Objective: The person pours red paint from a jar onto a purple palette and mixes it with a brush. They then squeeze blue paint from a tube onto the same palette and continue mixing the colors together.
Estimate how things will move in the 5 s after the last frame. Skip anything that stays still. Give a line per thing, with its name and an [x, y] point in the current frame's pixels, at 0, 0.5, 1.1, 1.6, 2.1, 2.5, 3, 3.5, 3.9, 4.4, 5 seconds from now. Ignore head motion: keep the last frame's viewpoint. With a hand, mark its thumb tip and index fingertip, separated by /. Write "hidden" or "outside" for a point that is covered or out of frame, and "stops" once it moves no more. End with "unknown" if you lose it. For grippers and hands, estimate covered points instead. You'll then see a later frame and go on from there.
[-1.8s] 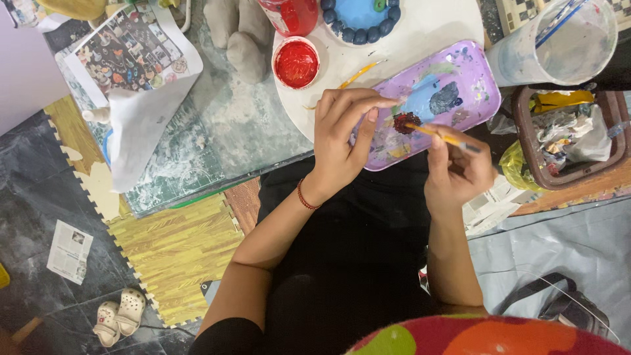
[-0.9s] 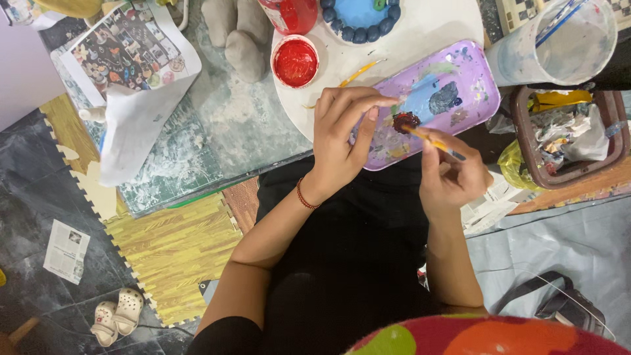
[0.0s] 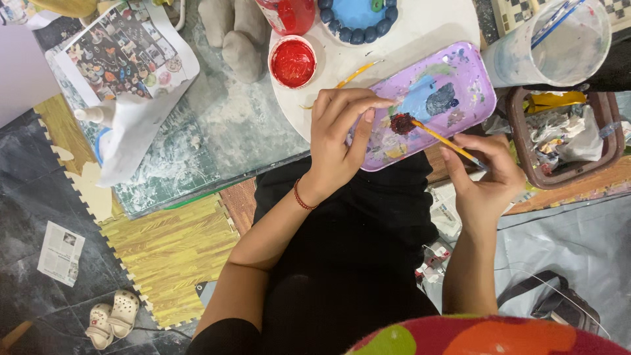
yellow paintbrush with red-stained tip: [446, 142] [445, 141] [442, 135] [437, 127] [437, 133] [437, 128] [441, 134] [440, 136] [434, 136] [440, 143] [437, 147]
left hand: [373, 110]/[388, 103] [372, 111]/[385, 103] [369, 111]/[383, 102] [370, 117]/[382, 102] [367, 114]/[381, 100] [369, 121]/[382, 98] [390, 169]/[373, 97] stops
right hand: [443, 150]/[460, 142] [456, 153]/[465, 145] [454, 143]/[466, 143] [444, 133]/[452, 128] [447, 137]/[455, 134] [448, 135]/[455, 134] [450, 138]/[457, 133] [446, 141]/[452, 138] [441, 143]/[446, 139] [447, 147]/[453, 142] [446, 153]/[455, 147]

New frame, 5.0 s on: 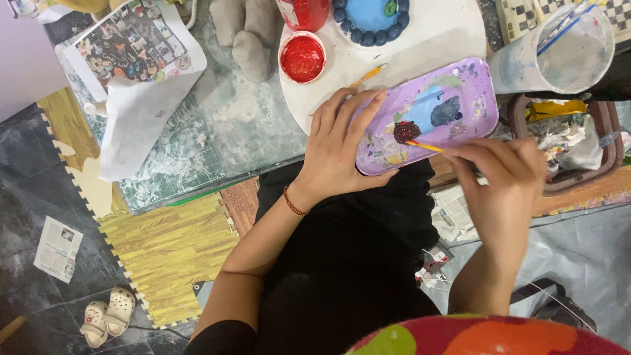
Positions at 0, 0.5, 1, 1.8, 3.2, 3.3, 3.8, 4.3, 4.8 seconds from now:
yellow paintbrush with red-stained tip: [442, 150] [442, 142] [451, 141] [449, 142] [452, 139] [445, 147] [452, 145] [451, 142] [447, 149]

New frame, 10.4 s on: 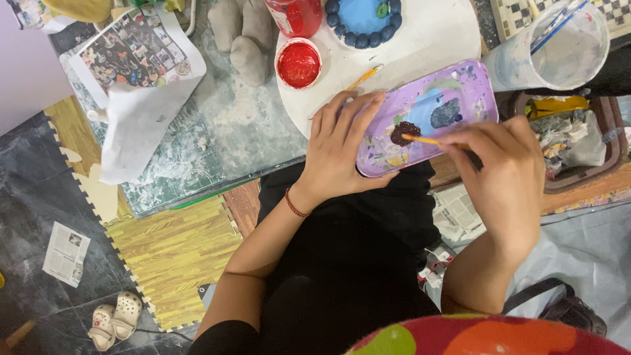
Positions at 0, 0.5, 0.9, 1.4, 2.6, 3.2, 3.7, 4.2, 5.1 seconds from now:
yellow paintbrush with red-stained tip: [438, 142] [441, 147] [446, 136] [450, 141] [455, 146] [449, 153] [439, 144] [449, 144] [442, 152]

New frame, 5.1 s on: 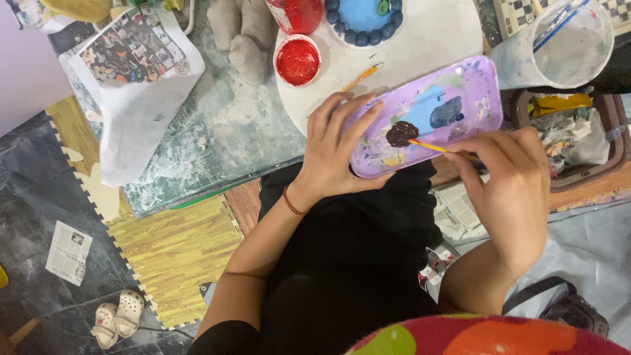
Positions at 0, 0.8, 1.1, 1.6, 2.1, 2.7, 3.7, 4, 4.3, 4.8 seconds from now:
purple paint palette tray: [424, 116] [445, 123] [445, 124] [445, 133] stops
yellow paintbrush with red-stained tip: [444, 150] [461, 163] [461, 159] [459, 161] [454, 161] [462, 166] [471, 166] [471, 164] [475, 162] [457, 170]
left hand: [391, 174]/[376, 104] [391, 180]/[374, 141] [391, 184]/[380, 135] [397, 187]/[384, 133] [397, 191]/[385, 133] [398, 191]/[388, 132] [397, 190]/[392, 127] stops
right hand: [453, 156]/[459, 146] [466, 170]/[479, 166] [466, 166]/[479, 163] [471, 166]/[479, 161] [470, 172]/[466, 155] [480, 173]/[483, 165] [489, 176]/[491, 167] [483, 177]/[487, 168] [487, 178]/[493, 165] [469, 180]/[475, 172]

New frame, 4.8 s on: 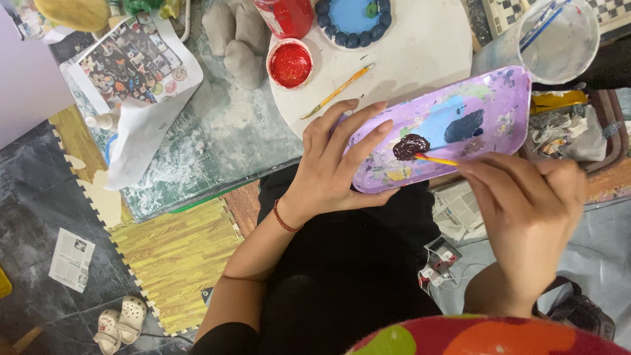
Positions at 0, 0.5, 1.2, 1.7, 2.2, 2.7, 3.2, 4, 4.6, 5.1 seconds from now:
yellow paintbrush with red-stained tip: [454, 164] [458, 157] [450, 160] [450, 158] [455, 159] [468, 159] [451, 167] [463, 172] [462, 168] [460, 166]
right hand: [466, 173]/[471, 165] [464, 170]/[473, 163] [462, 165]/[464, 154] [464, 166]/[463, 150] [470, 169]/[471, 156] [482, 178]/[483, 164] [472, 181]/[478, 172] [469, 185]/[477, 177] [470, 181]/[475, 175] [466, 176]/[473, 173]

